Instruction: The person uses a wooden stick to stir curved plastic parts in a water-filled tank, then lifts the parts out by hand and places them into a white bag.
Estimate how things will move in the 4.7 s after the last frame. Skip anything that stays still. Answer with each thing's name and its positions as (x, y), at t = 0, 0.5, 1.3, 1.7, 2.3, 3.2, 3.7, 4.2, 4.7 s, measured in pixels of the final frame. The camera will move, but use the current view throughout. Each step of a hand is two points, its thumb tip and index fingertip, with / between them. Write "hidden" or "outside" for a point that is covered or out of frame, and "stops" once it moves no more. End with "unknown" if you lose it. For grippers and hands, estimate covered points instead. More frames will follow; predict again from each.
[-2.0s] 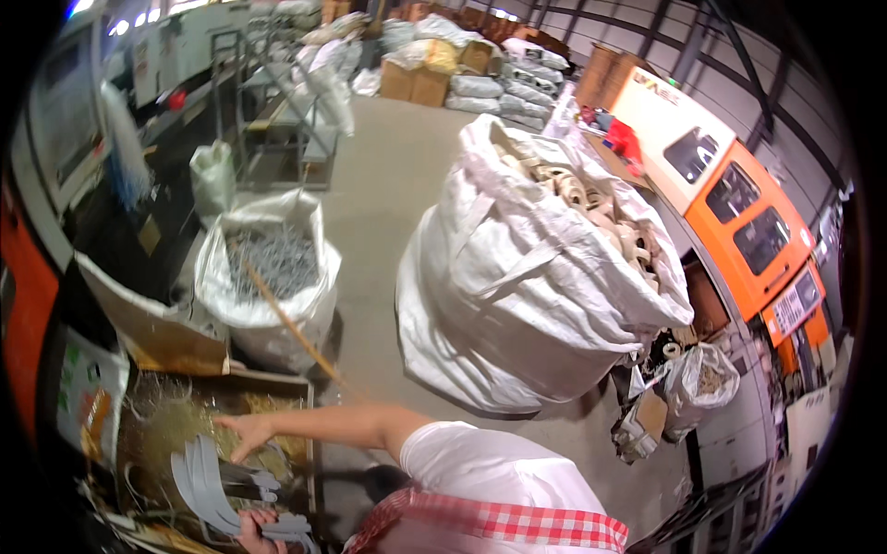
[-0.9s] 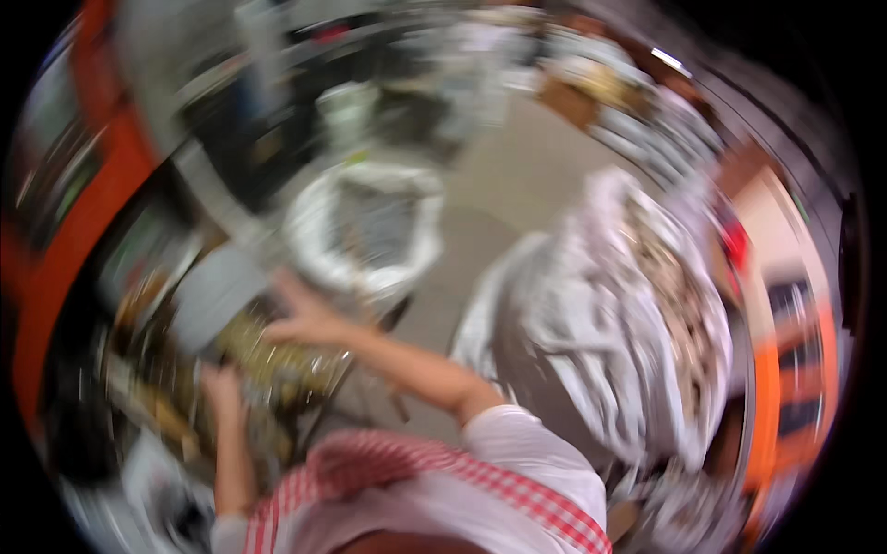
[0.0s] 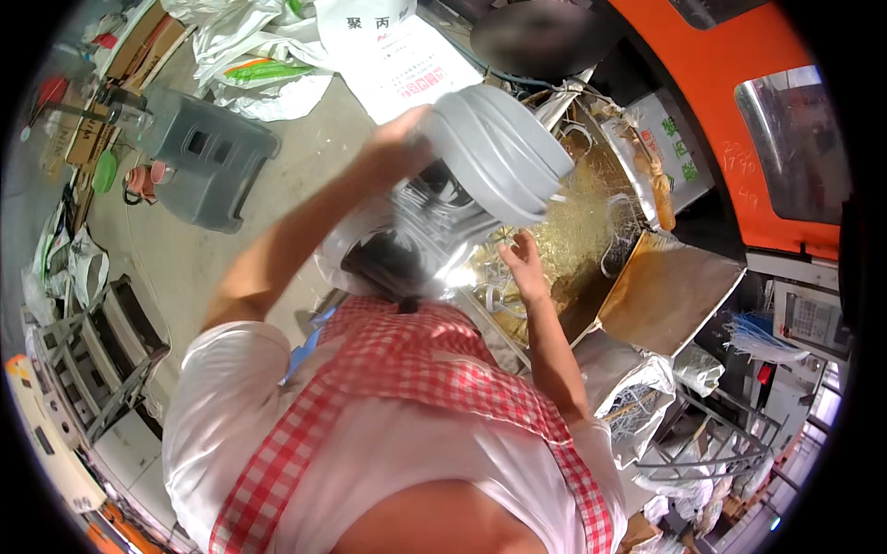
stack of curved grey plastic parts: (495, 150) (463, 190) (446, 189) hidden hidden hidden hidden hidden hidden
white woven bag of curved parts: (399, 238) (414, 210) (437, 209) (413, 208) (371, 184) (368, 166) (373, 175) stops
left hand: (428, 149)/(440, 113) (445, 149)/(447, 147) (436, 142)/(436, 132) (379, 165)/(368, 149) (318, 115)/(314, 129) (397, 193)/(406, 166) (402, 195)/(405, 172) (384, 307)/(386, 298) (402, 353)/(393, 343)
right hand: (496, 251)/(516, 231) (486, 221)/(477, 226) (493, 192)/(493, 202) (483, 236)/(476, 232) (461, 189)/(437, 189) (447, 166)/(431, 183) (471, 256)/(473, 263) (423, 372)/(428, 366) (424, 401)/(419, 401)

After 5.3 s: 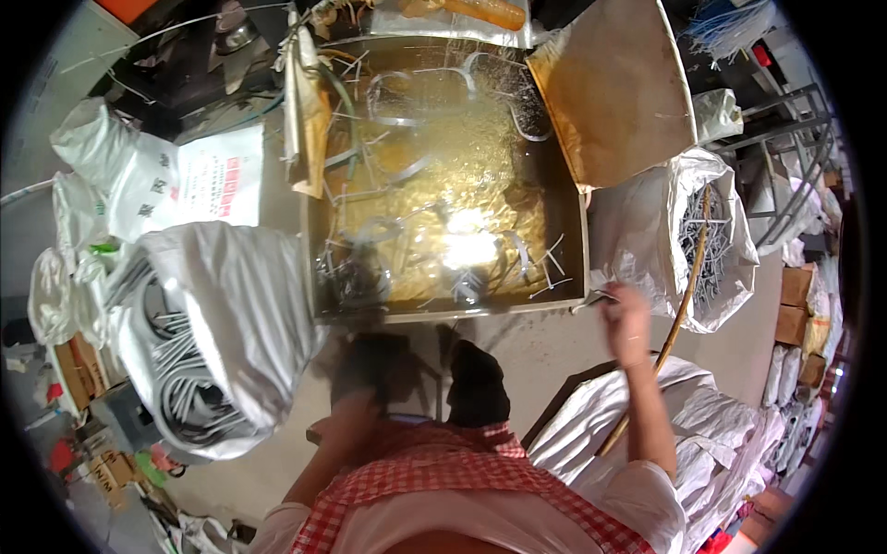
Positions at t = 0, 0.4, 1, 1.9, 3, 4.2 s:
long wooden stick: (678, 323) (684, 343) (654, 434) (469, 270) (493, 292) (521, 317)
left hand: (380, 409)/(373, 395) (436, 318)/(439, 303) (415, 304)/(418, 297) (419, 309)/(423, 300) (431, 320)/(430, 311) (421, 321)/(420, 311)
right hand: (605, 314)/(608, 293) (669, 350)/(684, 339) (637, 451)/(654, 437) (495, 284)/(491, 265) (529, 320)/(531, 302) (546, 338)/(556, 319)

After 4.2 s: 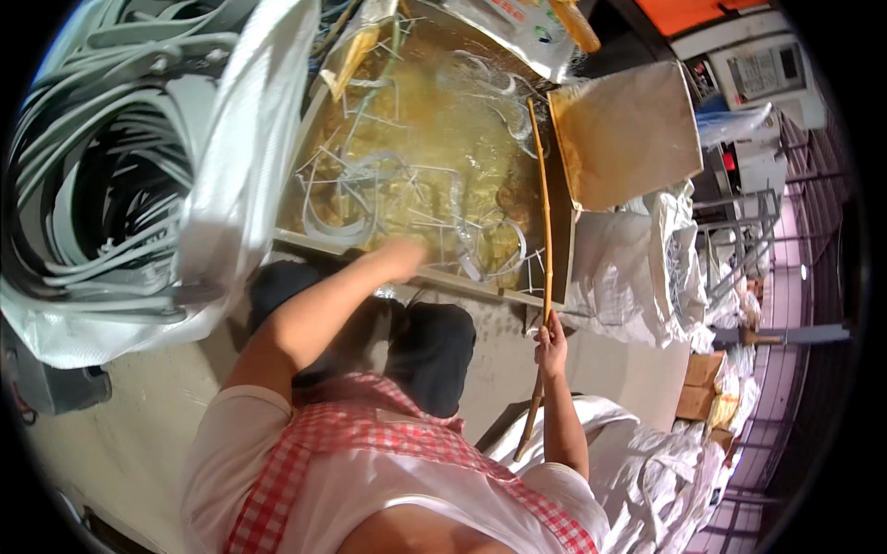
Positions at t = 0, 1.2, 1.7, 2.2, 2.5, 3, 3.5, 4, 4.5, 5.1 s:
long wooden stick: (547, 284) (656, 387) (689, 311) (677, 317) stops
stack of curved grey plastic parts: hidden hidden hidden hidden hidden (424, 151) (390, 151) (404, 158) (345, 145) (414, 174)
left hand: (413, 276)/(411, 265) (403, 281)/(408, 263) (410, 284)/(404, 276) (449, 222)/(449, 212) (397, 161)/(398, 155) (378, 148)/(360, 138) (394, 153)/(392, 151) (419, 180)/(406, 159) (377, 149)/(368, 136) (429, 205)/(425, 198)
right hand: (543, 329)/(553, 311) (617, 434)/(630, 429) (690, 322)/(694, 319) (409, 244)/(399, 234) (347, 224)/(340, 205) (412, 173)/(406, 168) (481, 184)/(480, 180) (433, 151)/(433, 141) (356, 214)/(361, 187) (451, 181)/(448, 153)

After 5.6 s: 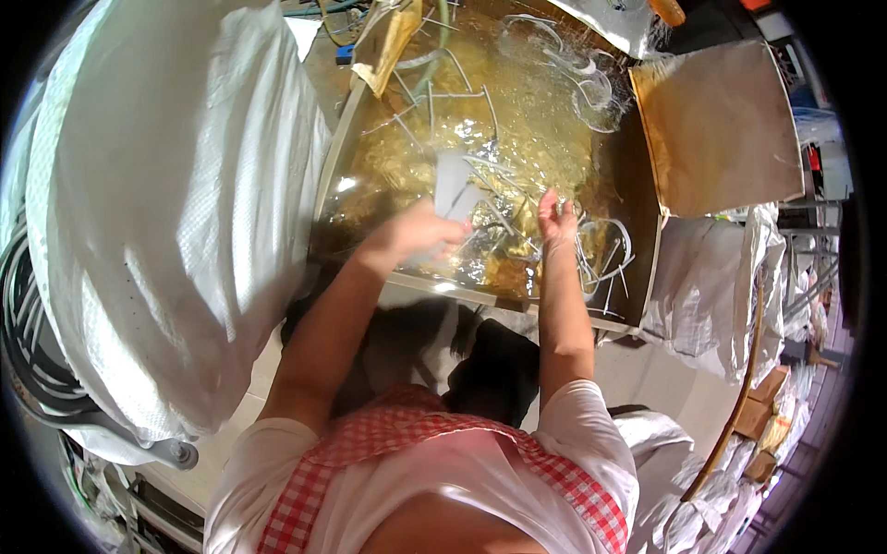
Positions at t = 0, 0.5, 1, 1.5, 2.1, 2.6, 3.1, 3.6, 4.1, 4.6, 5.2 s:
stack of curved grey plastic parts: (452, 191) (419, 157) (429, 163) (423, 188) (415, 194) (451, 183) (478, 228) (448, 191) (471, 198) (491, 228) (529, 150)
left hand: (462, 237)/(467, 227) (444, 216)/(447, 203) (425, 230)/(430, 221) (439, 182)/(443, 177) (425, 177)/(437, 179) (492, 241)/(486, 212) (475, 290)/(487, 263) (480, 217)/(475, 206) (455, 178)/(489, 165) (488, 275)/(525, 244) (453, 155)/(421, 119)
right hand: (573, 203)/(551, 192) (516, 188)/(505, 195) (594, 164)/(577, 154) (468, 232)/(461, 220) (474, 143)/(494, 132) (495, 167)/(512, 159) (488, 163)/(478, 171) (527, 167)/(531, 164) (510, 234)/(499, 229) (483, 177)/(467, 148) (538, 146)/(532, 139)

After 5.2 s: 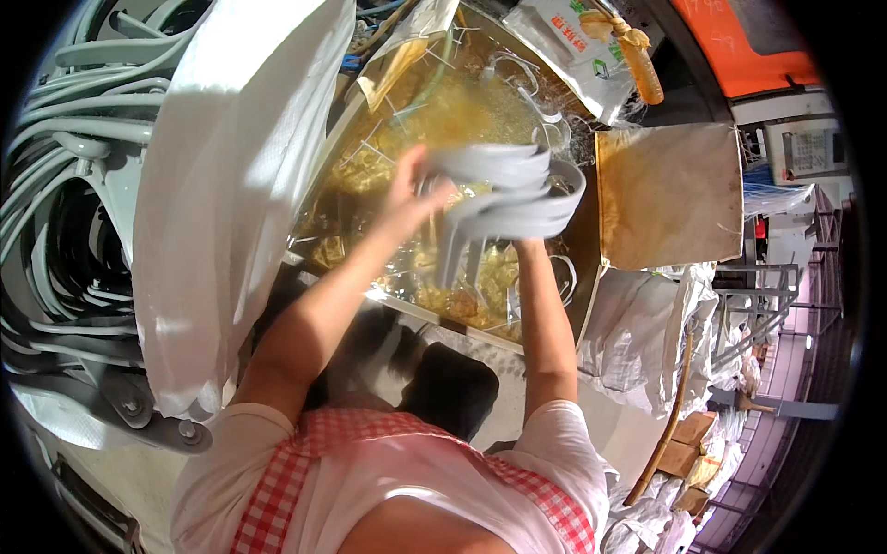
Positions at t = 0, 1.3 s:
stack of curved grey plastic parts: (506, 194) (472, 148)
left hand: (451, 185)/(423, 146) (444, 196)/(402, 141)
right hand: (511, 191)/(506, 184) (480, 271)/(516, 220)

